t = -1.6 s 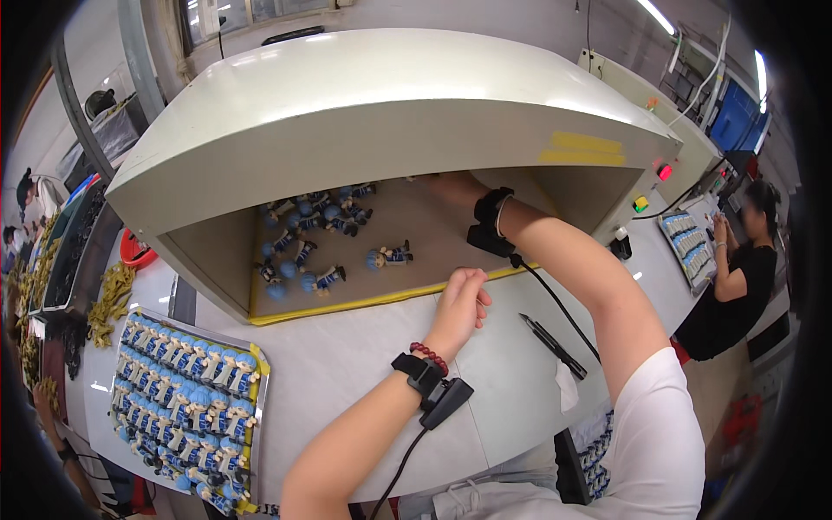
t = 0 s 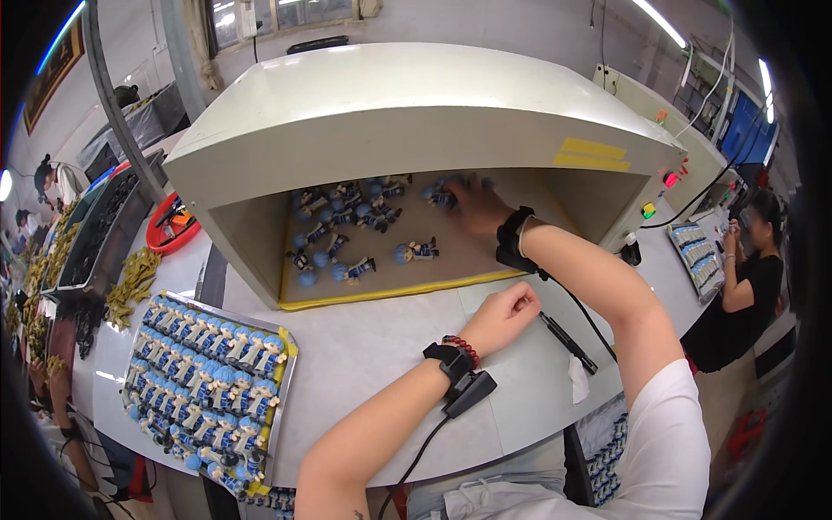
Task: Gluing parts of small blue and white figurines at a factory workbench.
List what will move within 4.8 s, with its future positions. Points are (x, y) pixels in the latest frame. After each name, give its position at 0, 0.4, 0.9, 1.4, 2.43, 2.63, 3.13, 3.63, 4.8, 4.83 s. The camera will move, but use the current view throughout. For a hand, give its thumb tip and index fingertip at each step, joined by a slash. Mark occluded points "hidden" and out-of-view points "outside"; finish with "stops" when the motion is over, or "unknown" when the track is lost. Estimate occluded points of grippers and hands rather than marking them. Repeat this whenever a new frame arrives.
bunch of blue and white figurines: hidden hidden hidden hidden (622, 420) (621, 419) (619, 422) (626, 427) (655, 417) (660, 416)
left hand: (535, 306)/(532, 309) (544, 315)/(541, 316) (524, 348)/(502, 346) (486, 306)/(466, 314) (416, 276)/(425, 288) (320, 267)/(331, 257) (377, 274)/(374, 265) (327, 277)/(334, 272) (494, 282)/(479, 297) (498, 282)/(484, 296)
right hand: (451, 213)/(450, 184) (445, 182)/(445, 164) (673, 381)/(666, 360) (608, 437)/(628, 419) (614, 431)/(622, 414) (615, 431)/(622, 414) (614, 432)/(620, 417) (622, 435)/(625, 425) (669, 423)/(662, 413) (672, 422)/(664, 411)

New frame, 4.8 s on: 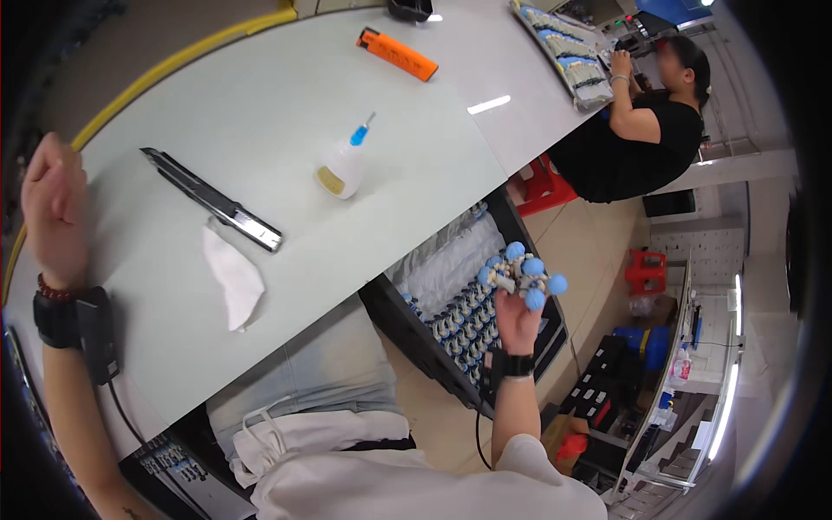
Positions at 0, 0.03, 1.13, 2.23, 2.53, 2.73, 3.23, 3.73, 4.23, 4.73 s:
bunch of blue and white figurines: (521, 274) (527, 279) hidden outside outside (162, 14) (133, 15) hidden hidden hidden
left hand: (63, 157)/(65, 186) (64, 154)/(67, 182) (82, 148)/(96, 172) (87, 143)/(95, 168) (96, 136)/(103, 161) (90, 147)/(97, 171) (96, 147)/(104, 171) (54, 148)/(63, 175) (56, 145)/(62, 174) (43, 153)/(49, 188)
right hand: (546, 289)/(533, 270) (550, 292)/(534, 271) outside outside outside (166, 4)/outside (131, 8)/outside (560, 246)/(570, 240) (409, 309)/(419, 304) (399, 299)/(401, 289)

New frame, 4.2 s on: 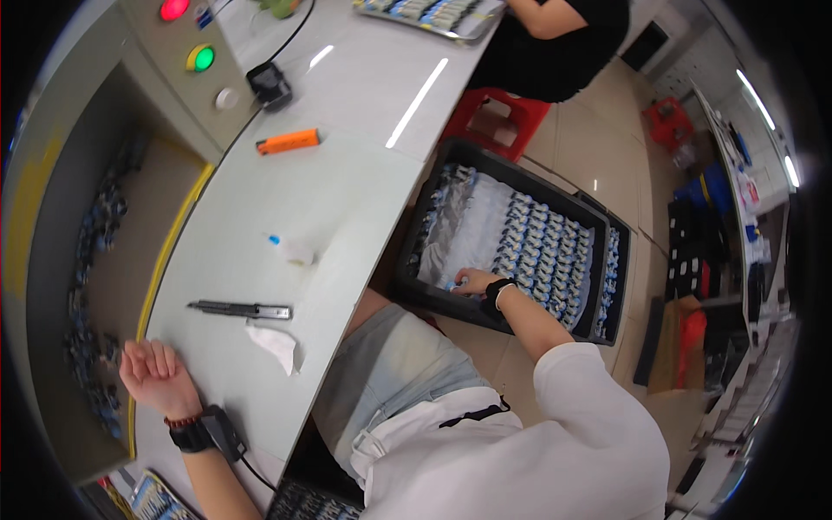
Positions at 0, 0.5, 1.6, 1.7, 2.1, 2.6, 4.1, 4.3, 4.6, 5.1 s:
blue and white figurine: (456, 283) hidden (148, 394) (111, 342) (100, 294) hidden hidden hidden hidden hidden
left hand: (123, 351)/(139, 363) (117, 360)/(135, 375) (154, 355)/(162, 358) (182, 331)/(189, 337) (149, 329)/(158, 350) (164, 344)/(174, 361) (124, 377)/(142, 391) stops
right hand: (452, 294)/(460, 284) (442, 290)/(441, 281) (169, 407)/(143, 384) (123, 352)/(106, 323) (105, 308)/(93, 294) (109, 353)/(86, 316) (480, 300)/(481, 267) (481, 299)/(483, 269) stops

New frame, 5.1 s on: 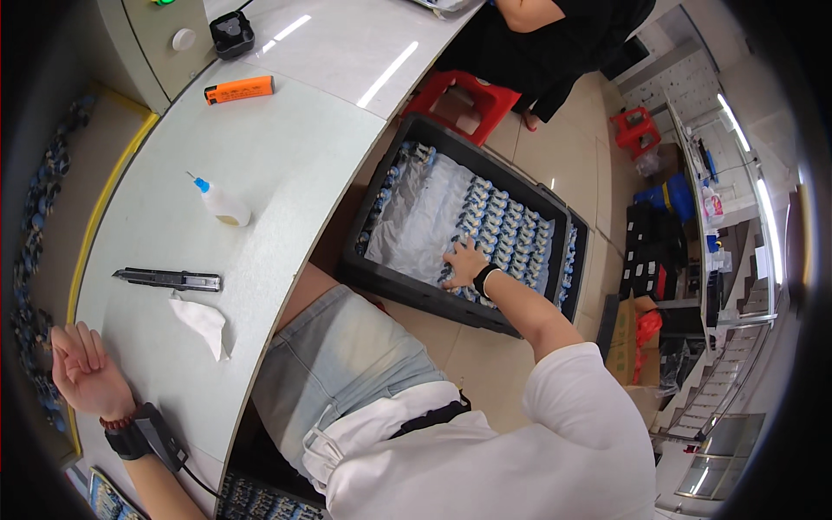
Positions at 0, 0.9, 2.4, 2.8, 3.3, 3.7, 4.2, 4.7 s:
bunch of blue and white figurines: (455, 260) (458, 242) (472, 228) (390, 369) (34, 270) hidden hidden hidden
left hand: (57, 346)/(74, 362) (57, 345)/(74, 360) (57, 338)/(73, 358) (52, 321)/(69, 345) (56, 343)/(72, 355) (57, 356)/(72, 365) (59, 355)/(71, 363) (48, 348)/(65, 357)
right hand: (446, 287)/(446, 260) (454, 257)/(464, 249) (468, 222)/(470, 211) (431, 373)/(359, 343) (25, 292)/(29, 247) (38, 287)/(36, 260) (40, 307)/(33, 261) (48, 288)/(37, 243)

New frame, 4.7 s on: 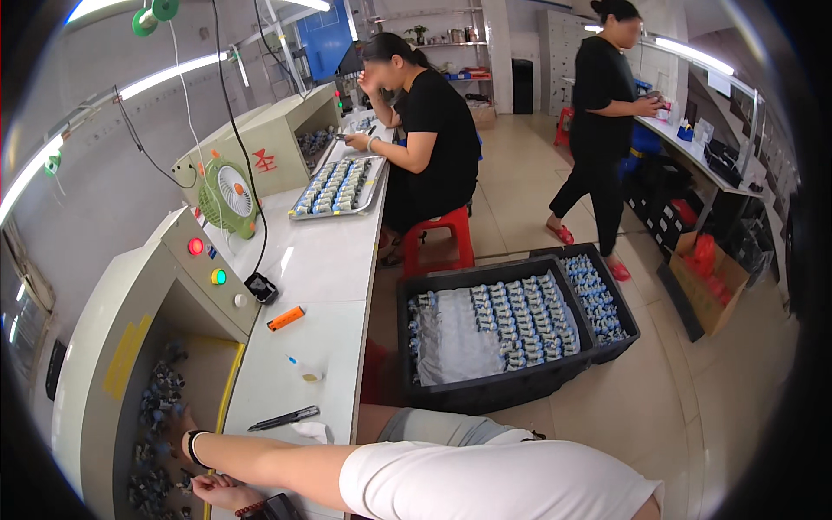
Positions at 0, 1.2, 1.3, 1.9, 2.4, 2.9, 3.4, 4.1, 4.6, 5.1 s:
bunch of blue and white figurines: hidden hidden (482, 303) (482, 303) (481, 302) (481, 306) hidden hidden (483, 285) (227, 431)
left hand: (190, 478)/(207, 483) (180, 475)/(196, 484) (179, 475)/(194, 489) (184, 480)/(200, 493) (184, 488)/(198, 500) (185, 491)/(196, 504) (201, 460)/(213, 463) (220, 461)/(218, 456) (194, 471)/(207, 477) (197, 467)/(211, 471)
right hand: (179, 457)/(162, 430) (435, 332)/(426, 325) (487, 309)/(486, 292) (490, 334)/(468, 302) (491, 328)/(474, 309) (488, 327)/(475, 307) (425, 383)/(413, 372) (468, 342)/(461, 329) (489, 272)/(486, 273) (229, 401)/(228, 404)

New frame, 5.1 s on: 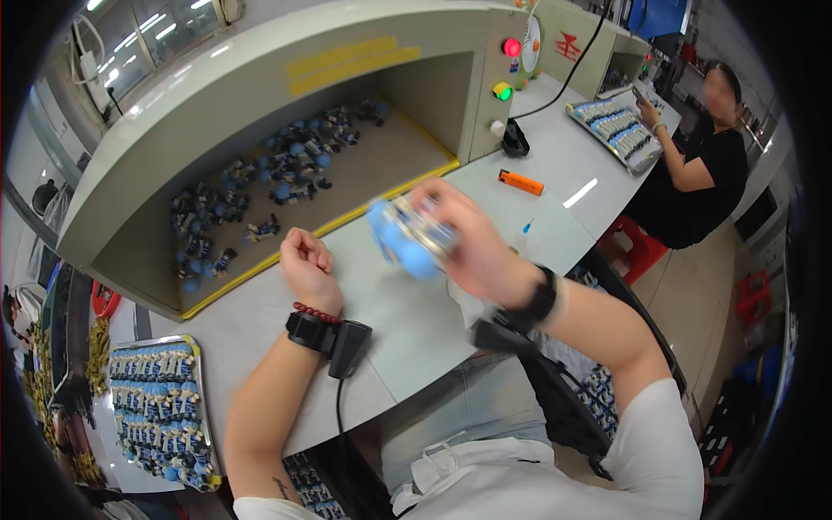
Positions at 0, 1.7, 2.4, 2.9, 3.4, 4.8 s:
left hand: (295, 230)/(308, 245) (323, 226)/(330, 243) (328, 226)/(332, 242) (330, 227)/(334, 244) (265, 192)/(270, 200) (194, 262)/(181, 245)
right hand: (435, 207)/(426, 207) (323, 150)/(307, 138) (295, 179)/(303, 156) (314, 186)/(316, 144) (579, 260)/(590, 235) (502, 261)/(505, 251)

